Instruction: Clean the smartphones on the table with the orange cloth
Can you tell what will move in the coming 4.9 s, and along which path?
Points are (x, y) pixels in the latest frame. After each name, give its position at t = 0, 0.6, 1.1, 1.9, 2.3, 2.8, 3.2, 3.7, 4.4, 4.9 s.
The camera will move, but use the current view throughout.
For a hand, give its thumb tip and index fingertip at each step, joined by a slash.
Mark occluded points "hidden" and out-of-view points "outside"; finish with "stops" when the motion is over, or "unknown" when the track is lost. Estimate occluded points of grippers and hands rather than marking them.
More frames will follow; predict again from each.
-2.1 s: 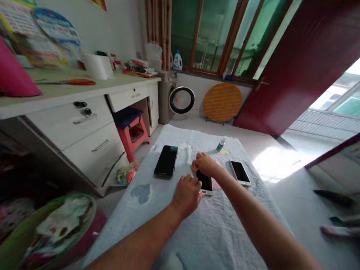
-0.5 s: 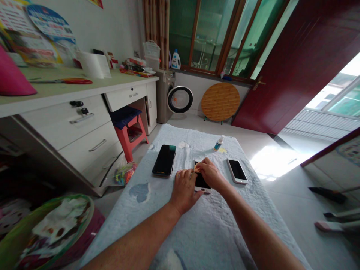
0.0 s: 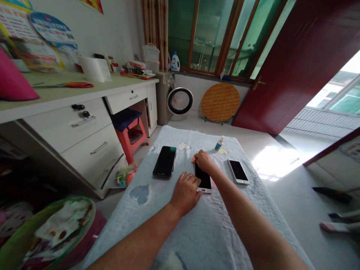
orange cloth: (194, 159) (209, 161) (211, 180) (210, 192) (203, 193) (195, 191) (204, 192) (194, 190) (214, 191) (206, 177)
left hand: (202, 192)/(202, 183) (204, 191)/(202, 186) (203, 191)/(202, 183) (195, 183)/(201, 179) (194, 183)/(202, 181) (196, 184)/(202, 183) (194, 183)/(202, 181) (196, 185)/(202, 183) (191, 187)/(201, 181) (198, 190)/(202, 181)
right hand: (197, 159)/(194, 161) (211, 162)/(210, 165) (214, 181)/(214, 187) (217, 195)/(211, 192) (207, 193)/(203, 194) (197, 190)/(196, 190) (207, 192)/(206, 192) (197, 190)/(197, 189) (218, 191)/(216, 192) (209, 179)/(206, 181)

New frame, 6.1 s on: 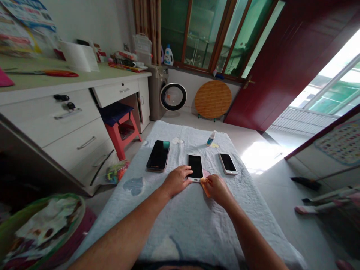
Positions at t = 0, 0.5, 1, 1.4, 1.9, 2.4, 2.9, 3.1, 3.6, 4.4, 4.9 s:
orange cloth: (205, 187) (191, 172) (190, 175) (190, 159) (192, 152) (195, 150) (187, 159) (187, 165) (188, 171) (190, 183) (192, 185)
left hand: (191, 181)/(194, 173) (191, 184)/(193, 162) (191, 180)/(193, 159) (191, 181)/(194, 164) (192, 181)/(194, 173) (192, 181)/(194, 173) (192, 181)/(191, 163) (191, 181)/(186, 156) (188, 179)/(188, 155) (188, 174)/(194, 171) (186, 177)/(195, 172)
right hand: (205, 181)/(207, 188) (193, 171)/(190, 173) (193, 175)/(191, 176) (193, 159)/(191, 160) (191, 152)/(192, 153) (196, 150)/(196, 151) (188, 159)/(186, 162) (188, 165)/(187, 168) (188, 179)/(186, 180) (191, 182)/(190, 180) (194, 182)/(192, 186)

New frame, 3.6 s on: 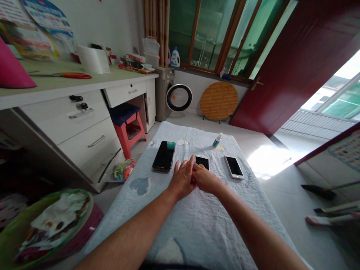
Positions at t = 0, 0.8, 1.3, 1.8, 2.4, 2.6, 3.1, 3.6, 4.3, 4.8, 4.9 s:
orange cloth: (194, 173) (195, 185) (197, 187) (204, 172) (194, 159) (193, 155) (205, 157) (209, 175) (212, 193) (204, 186) (211, 188)
left hand: (193, 181)/(193, 157) (193, 176)/(200, 174) (191, 179)/(200, 174) (199, 188)/(200, 174) (199, 187)/(200, 175) stops
right hand: (193, 181)/(191, 183) (196, 184)/(195, 182) (199, 185)/(197, 189) (208, 174)/(203, 172) (198, 159)/(194, 161) (195, 156)/(193, 159) (206, 157)/(204, 159) (211, 172)/(210, 175) (215, 189)/(214, 194) (207, 187)/(206, 187) (215, 187)/(214, 188)

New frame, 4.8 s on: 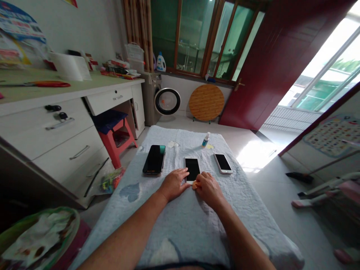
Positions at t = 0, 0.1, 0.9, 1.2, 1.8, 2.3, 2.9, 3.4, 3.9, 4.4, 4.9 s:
orange cloth: (195, 184) (202, 185) (209, 168) (206, 168) (202, 173) (203, 174) (197, 174) (198, 171) (190, 179) (191, 165) (186, 160)
left hand: (190, 185)/(190, 175) (189, 185)/(190, 175) (188, 184)/(190, 174) (192, 188)/(191, 173) (194, 185)/(193, 172) (197, 186)/(194, 173) (188, 181)/(191, 162) (190, 185)/(188, 164) (191, 183)/(185, 174) (189, 184)/(185, 174) (189, 184)/(186, 171)
right hand: (198, 185)/(197, 185) (206, 184)/(205, 184) (211, 168)/(211, 169) (207, 167)/(208, 170) (203, 170)/(203, 174) (202, 169)/(201, 169) (196, 171)/(195, 171) (198, 172)/(197, 171) (193, 181)/(188, 181) (194, 167)/(190, 169) (189, 159)/(186, 162)

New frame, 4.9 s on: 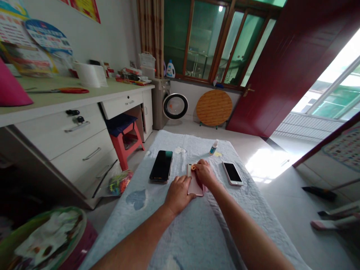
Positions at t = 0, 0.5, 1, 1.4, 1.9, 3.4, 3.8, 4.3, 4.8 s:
orange cloth: (193, 167) (194, 186) (198, 164) (189, 162) (190, 162) (200, 171) (201, 187) (200, 178) (194, 163)
right hand: (196, 167)/(193, 170) (197, 189)/(193, 191) (198, 164)/(198, 169) (191, 162)/(192, 163) (192, 163)/(192, 164) (199, 169)/(201, 173) (203, 188)/(202, 192) (201, 176)/(200, 181) (195, 163)/(195, 164)

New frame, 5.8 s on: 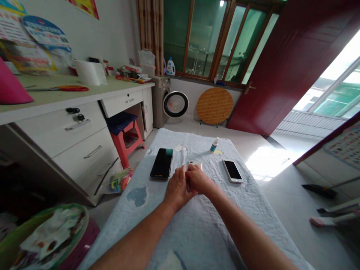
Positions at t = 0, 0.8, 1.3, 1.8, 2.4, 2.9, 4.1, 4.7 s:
orange cloth: (186, 162) (187, 162) (186, 162) (187, 165) (188, 168) (194, 170) (199, 162) (188, 159)
left hand: (194, 190)/(187, 166) (196, 191)/(187, 164) (195, 191)/(187, 164) (190, 189)/(185, 164) (196, 191)/(187, 164) (196, 192)/(186, 164) (197, 192)/(194, 176) (197, 192)/(194, 177)
right hand: (186, 181)/(186, 182) (187, 164)/(187, 167) (186, 164)/(186, 167) (188, 184)/(186, 187) (188, 167)/(187, 170) (195, 170)/(194, 174) (199, 161)/(200, 165) (190, 160)/(190, 161)

